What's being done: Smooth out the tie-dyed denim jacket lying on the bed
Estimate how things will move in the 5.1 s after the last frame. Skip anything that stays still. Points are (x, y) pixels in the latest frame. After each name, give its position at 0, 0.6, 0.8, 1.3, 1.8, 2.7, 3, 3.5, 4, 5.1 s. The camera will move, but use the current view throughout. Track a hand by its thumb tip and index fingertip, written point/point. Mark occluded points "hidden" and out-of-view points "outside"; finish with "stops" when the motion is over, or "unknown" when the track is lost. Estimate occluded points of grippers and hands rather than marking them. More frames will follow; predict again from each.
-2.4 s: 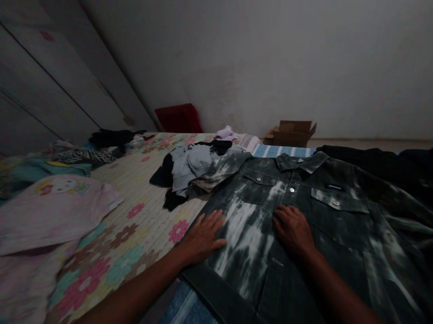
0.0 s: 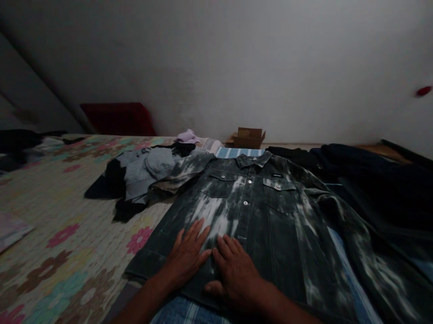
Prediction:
tie-dyed denim jacket: (245, 212) (245, 210) (246, 210) (245, 207) (243, 207) (241, 206) stops
left hand: (208, 250)/(210, 229) (217, 242)/(224, 227) (220, 246)/(223, 227) (255, 242)/(255, 223) (261, 253)/(257, 226) (274, 211)/(267, 195) (273, 212)/(267, 195) (274, 201)/(270, 194) (279, 200)/(279, 192) (274, 190)/(263, 182)
right hand: (203, 292)/(211, 250) (201, 309)/(211, 264) (206, 307)/(212, 271) (266, 241)/(267, 223) (283, 239)/(289, 219) (283, 205)/(291, 196) (278, 202)/(287, 192) (289, 193)/(288, 189) (284, 181)/(284, 185) (284, 184)/(282, 186)

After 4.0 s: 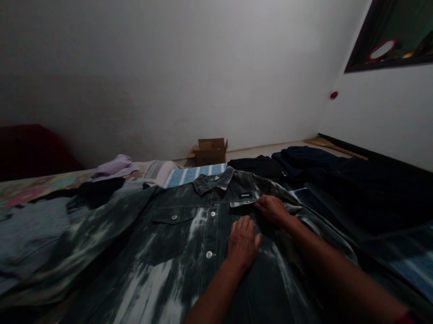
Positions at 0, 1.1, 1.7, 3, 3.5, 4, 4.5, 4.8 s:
left hand: (257, 235)/(255, 223) (248, 222)/(234, 212) (247, 222)/(246, 211) (250, 219)/(247, 205) (252, 218)/(243, 205) (249, 215)/(237, 205) (244, 210)/(230, 200) (241, 210)/(225, 200)
right hand: (257, 205)/(258, 208) (258, 209)/(256, 211) (258, 214)/(254, 210) (245, 216)/(249, 205) (253, 217)/(260, 203) (251, 216)/(262, 202) unknown

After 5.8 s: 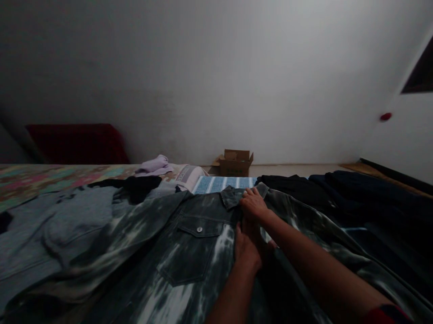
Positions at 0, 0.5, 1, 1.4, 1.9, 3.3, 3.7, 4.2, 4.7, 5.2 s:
tie-dyed denim jacket: (245, 279) (244, 276) (243, 276) (243, 275) (241, 276) (242, 276) (242, 277) (239, 277) (236, 277) (234, 276)
left hand: (268, 241)/(259, 214) (268, 241)/(258, 214) (266, 240)/(258, 216) (265, 236)/(252, 216) (266, 236)/(248, 213) (267, 235)/(247, 213) (266, 234)/(247, 213) (266, 234)/(248, 213) (264, 231)/(252, 212) (261, 233)/(247, 214)
right hand: (242, 204)/(243, 206) (238, 210)/(239, 203) (239, 209)/(240, 202) (240, 208)/(241, 202) (239, 207)/(240, 202) (240, 207)/(240, 202) (238, 210)/(241, 206) (238, 209)/(239, 202) (246, 210)/(245, 208) (260, 228)/(259, 219)

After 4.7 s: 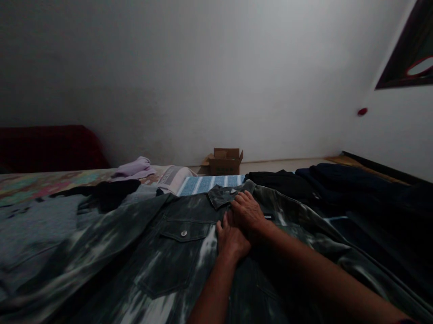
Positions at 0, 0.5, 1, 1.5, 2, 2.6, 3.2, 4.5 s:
tie-dyed denim jacket: (223, 281) (221, 281) (220, 280) (220, 281) (219, 281) (220, 288) (221, 291) (224, 307)
left hand: (252, 230)/(240, 211) (248, 233)/(235, 213) (258, 231)/(234, 212) (259, 233)/(234, 212) (260, 232)/(233, 211) (270, 232)/(251, 215) (271, 231)/(253, 215) (291, 301)/(267, 259)
right hand: (233, 210)/(232, 208) (247, 228)/(246, 218) (262, 231)/(265, 215) (266, 238)/(271, 219) (272, 235)/(279, 219) (279, 234)/(286, 218) (278, 246)/(284, 225) outside/(318, 294)

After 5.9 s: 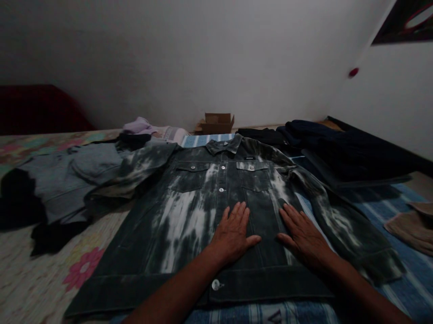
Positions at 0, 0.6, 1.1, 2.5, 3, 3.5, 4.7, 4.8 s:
left hand: (260, 237)/(250, 210) (258, 272)/(245, 235) (261, 280)/(246, 240) (168, 280)/(159, 254) (192, 239)/(183, 220) (194, 239)/(190, 224) (249, 273)/(236, 234) (254, 265)/(240, 230)
right hand: (279, 235)/(281, 212) (270, 273)/(272, 239) (303, 285)/(302, 250) (205, 298)/(206, 255) (202, 298)/(203, 254) (202, 290)/(204, 251) (218, 187)/(227, 175) (218, 189)/(227, 177)

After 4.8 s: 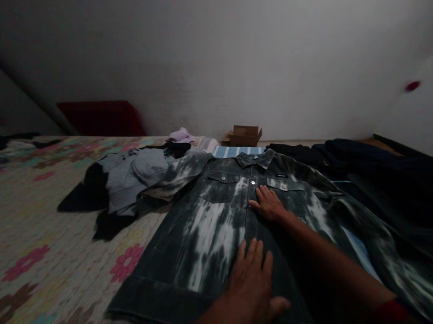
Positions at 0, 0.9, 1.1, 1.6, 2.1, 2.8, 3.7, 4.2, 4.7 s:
left hand: (293, 307)/(273, 255) (266, 229)/(259, 211) (272, 244)/(259, 211) (274, 254)/(260, 212) (280, 257)/(272, 227) (283, 276)/(272, 240) (247, 208)/(245, 197) (242, 197)/(243, 188) (243, 191)/(244, 184)
right hand: (249, 202)/(257, 190) (256, 227)/(258, 208) (256, 232)/(258, 210) (280, 249)/(283, 222) (293, 261)/(296, 231) outside/(309, 277) (252, 224)/(255, 206) (239, 198)/(243, 188) (238, 198)/(243, 188)

